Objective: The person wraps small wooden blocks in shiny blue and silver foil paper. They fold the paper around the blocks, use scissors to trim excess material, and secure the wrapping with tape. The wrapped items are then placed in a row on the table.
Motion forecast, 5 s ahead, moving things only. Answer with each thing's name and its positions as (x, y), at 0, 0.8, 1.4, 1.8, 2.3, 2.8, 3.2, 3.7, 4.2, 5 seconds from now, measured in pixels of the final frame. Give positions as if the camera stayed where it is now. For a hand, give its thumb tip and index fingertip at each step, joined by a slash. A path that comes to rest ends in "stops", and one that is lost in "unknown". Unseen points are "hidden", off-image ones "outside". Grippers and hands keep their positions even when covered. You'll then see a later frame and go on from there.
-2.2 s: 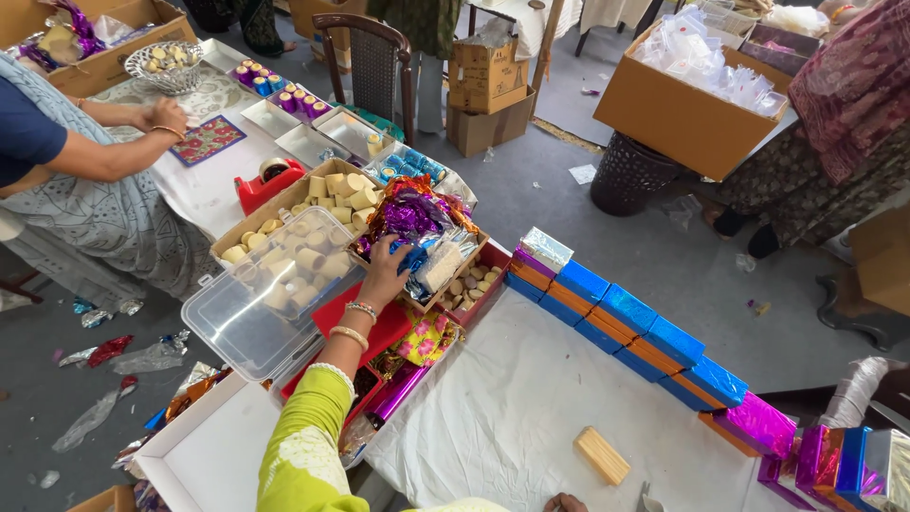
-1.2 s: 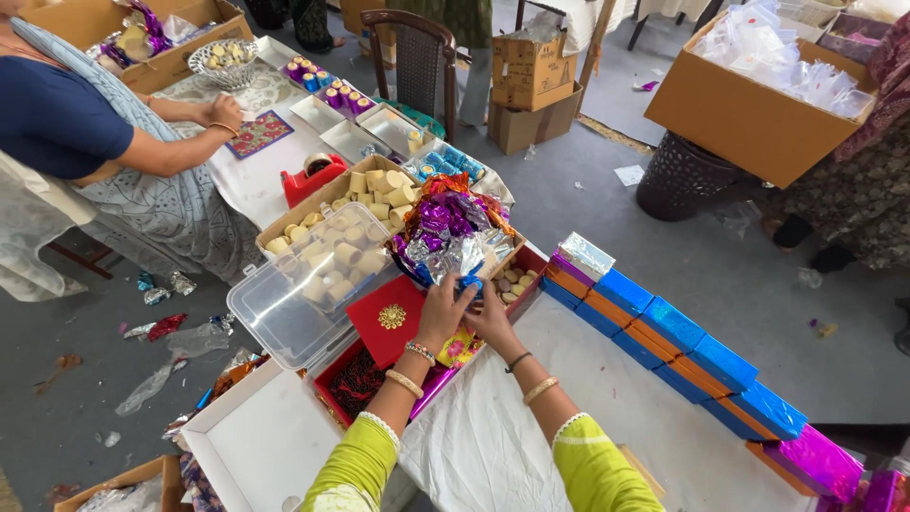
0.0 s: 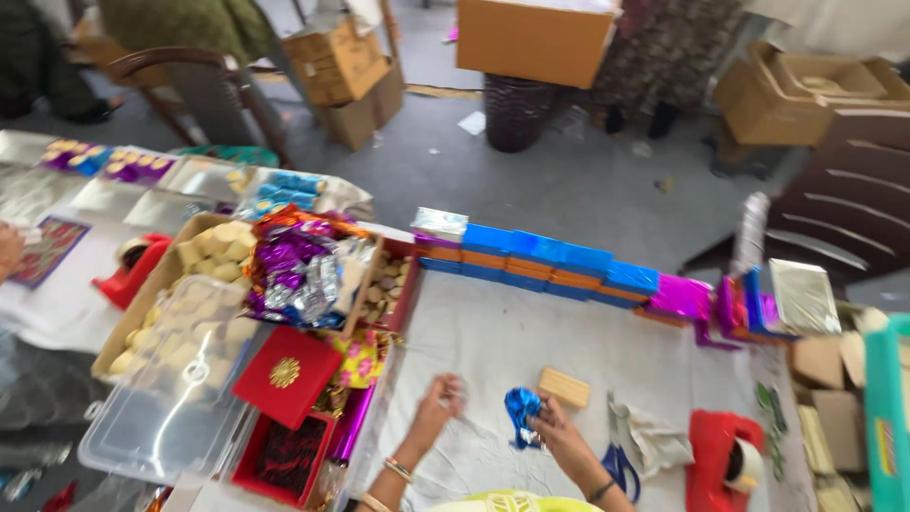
blue and silver foil sheet: (523, 414) (578, 439) (585, 447) (572, 434) (575, 435) (569, 450) (567, 449) (571, 429) (572, 421) (581, 444)
left hand: (460, 401)/(457, 379) (573, 438)/(573, 418) (564, 434)/(560, 421) (563, 429)/(562, 420) (574, 436)/(562, 406) (561, 420)/(557, 419) (567, 426)/(568, 421) (548, 398)/(561, 396) (543, 393)/(542, 391) (573, 426)/(568, 418)
right hand: (531, 417)/(530, 394) (598, 440)/(598, 438) (607, 435)/(614, 418) (595, 423)/(601, 410) (592, 416)/(597, 413) (592, 412)/(590, 413) (580, 416)/(583, 415) (596, 400)/(596, 401) (588, 419)/(594, 396) (591, 416)/(593, 404)

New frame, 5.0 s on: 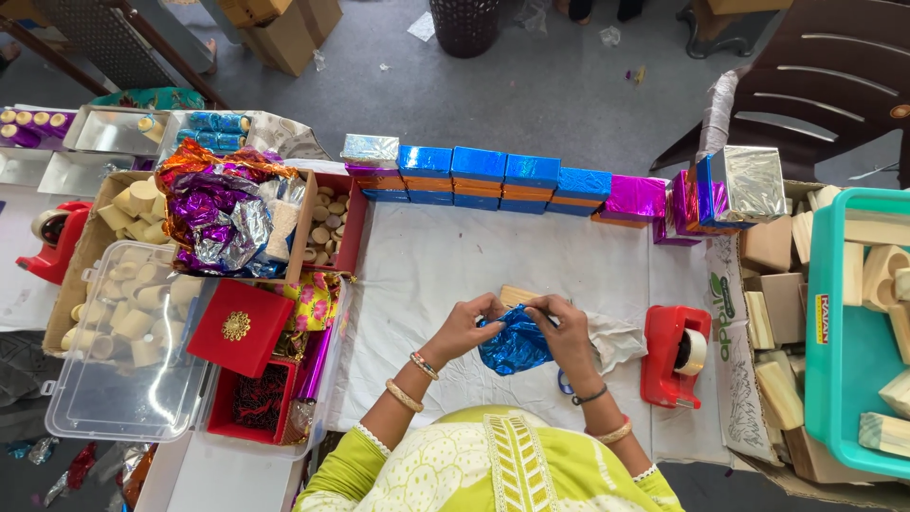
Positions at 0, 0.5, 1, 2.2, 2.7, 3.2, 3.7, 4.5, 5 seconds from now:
blue and silver foil sheet: (516, 341) (515, 353) (522, 333) (521, 327) (519, 362) (521, 349) (513, 340) (578, 372) (577, 374)
left hand: (506, 326)/(503, 319) (514, 329)/(506, 322) (512, 325)/(507, 324) (495, 302)/(495, 301) (520, 341)/(519, 322) (521, 336)/(522, 308) (503, 326)/(509, 303) (495, 416)/(502, 382) (502, 373)/(509, 358)
right hand: (526, 314)/(528, 303) (525, 310)/(528, 308) (536, 312)/(538, 312) (544, 304)/(538, 305) (517, 352)/(522, 318) (536, 330)/(542, 321) (535, 342)/(534, 323) (518, 390)/(524, 357) (539, 390)/(546, 381)

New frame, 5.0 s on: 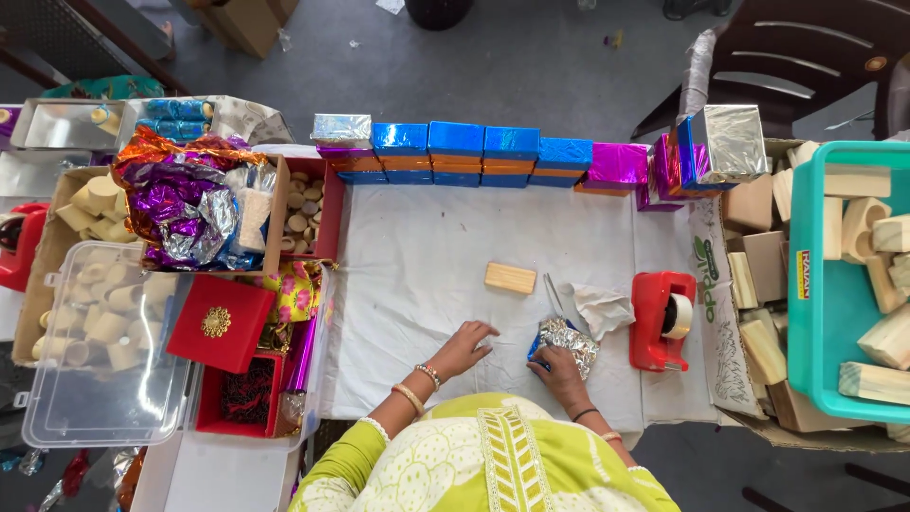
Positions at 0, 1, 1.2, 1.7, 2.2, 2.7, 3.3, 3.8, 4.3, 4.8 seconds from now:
blue and silver foil sheet: (564, 346) (496, 254) (504, 254) (505, 267) (504, 282) (507, 286) (503, 298) (489, 291) (489, 294) (493, 281)
left hand: (490, 350)/(496, 335) (489, 281)/(499, 274) (504, 279)/(518, 258) (506, 275)/(501, 270) (498, 278)/(497, 272) (494, 288)/(495, 277) (495, 287)/(498, 279) (478, 283)/(481, 277) (477, 291)/(482, 283) (462, 283)/(466, 275)
right hand: (528, 364)/(534, 355) (525, 292)/(526, 293) (521, 295)/(525, 299) (523, 303)/(526, 300) (520, 284)/(523, 277) (524, 282)/(527, 277) (522, 279)/(513, 271) (531, 279)/(529, 267) (511, 300)/(511, 294) (547, 280)/(546, 271)

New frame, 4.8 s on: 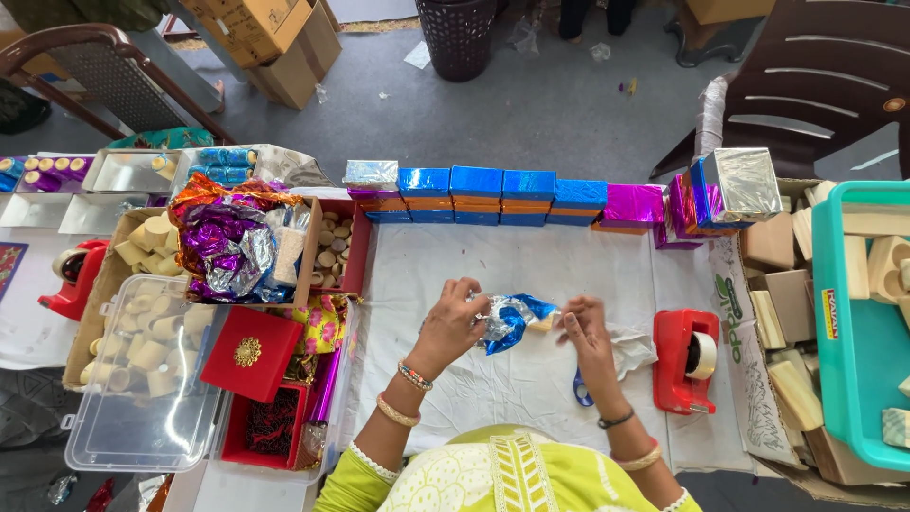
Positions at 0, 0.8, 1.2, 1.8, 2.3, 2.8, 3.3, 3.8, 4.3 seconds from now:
blue and silver foil sheet: (509, 320) (516, 332) (504, 351) (506, 330) (503, 333) (481, 341) (483, 347) (482, 348) (473, 353)
left hand: (479, 321)/(483, 314) (493, 332)/(492, 316) (497, 329)/(499, 302) (487, 317)/(489, 309) (469, 323)/(470, 330) (496, 374)/(497, 353) (485, 402)/(501, 380) (479, 389)/(484, 386) (470, 405)/(474, 393)
right hand: (563, 319)/(562, 310) (523, 341)/(528, 332) (525, 339)/(527, 331) (521, 325)/(550, 285) (542, 308)/(543, 297) (524, 333)/(528, 318) (523, 340)/(522, 335) (511, 357)/(513, 353) (503, 353)/(504, 346)

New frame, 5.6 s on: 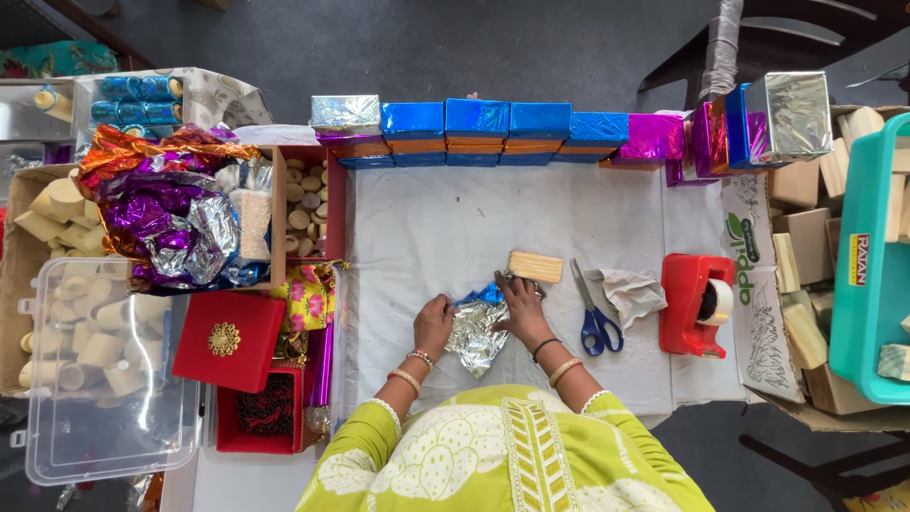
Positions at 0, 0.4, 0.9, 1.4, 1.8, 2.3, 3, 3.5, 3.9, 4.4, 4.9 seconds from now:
blue and silver foil sheet: (479, 326) (479, 327) (487, 314) (489, 304) (485, 308) (490, 299) (478, 277) (471, 276) (465, 280) (464, 286) (457, 289)
left hand: (454, 306)/(448, 306) (460, 297)/(457, 296) (469, 324)/(483, 302) (467, 325)/(485, 300) (471, 327)/(486, 297) (483, 336)/(483, 297) (469, 320)/(474, 285) (447, 319)/(452, 288) (441, 325)/(441, 294) (447, 331)/(448, 303) (415, 316)/(409, 308)
right hand: (494, 331)/(497, 271) (509, 294)/(484, 277) (495, 275)/(501, 272) (507, 264)/(505, 253) (501, 258)/(504, 258) (535, 243)/(537, 239) (574, 324)/(580, 311) (500, 304)/(497, 278) (503, 305)/(498, 281) (495, 291)/(488, 276) (493, 295)/(485, 274)

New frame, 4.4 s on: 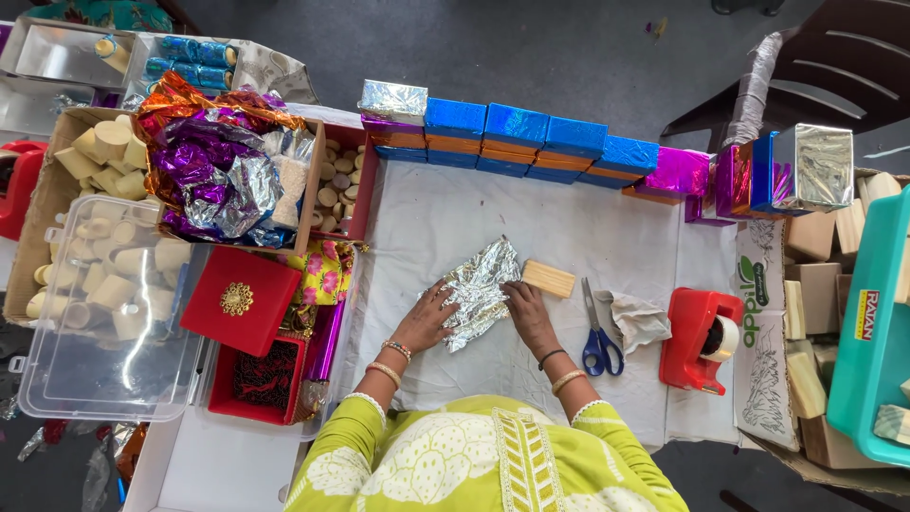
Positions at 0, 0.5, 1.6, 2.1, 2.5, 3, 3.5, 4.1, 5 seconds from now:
rectangular wooden block: (547, 279) (547, 279) (544, 280) (503, 274) (491, 289) (481, 302) (481, 297) (473, 309) (470, 304)
left hand: (451, 333)/(457, 306) (424, 313)/(419, 305) (490, 319)/(500, 285) (496, 316)/(497, 281) (466, 292)/(468, 260) (468, 283)/(464, 264) (476, 294)/(468, 262) (453, 310)/(476, 285) (460, 308)/(454, 273)
right hand: (506, 300)/(501, 284) (502, 304)/(498, 282) (549, 297)/(559, 264) (498, 296)/(519, 271) (488, 307)/(508, 284) (498, 302)/(513, 287) (555, 326)/(562, 317) (501, 302)/(522, 280) (513, 309)/(515, 284)

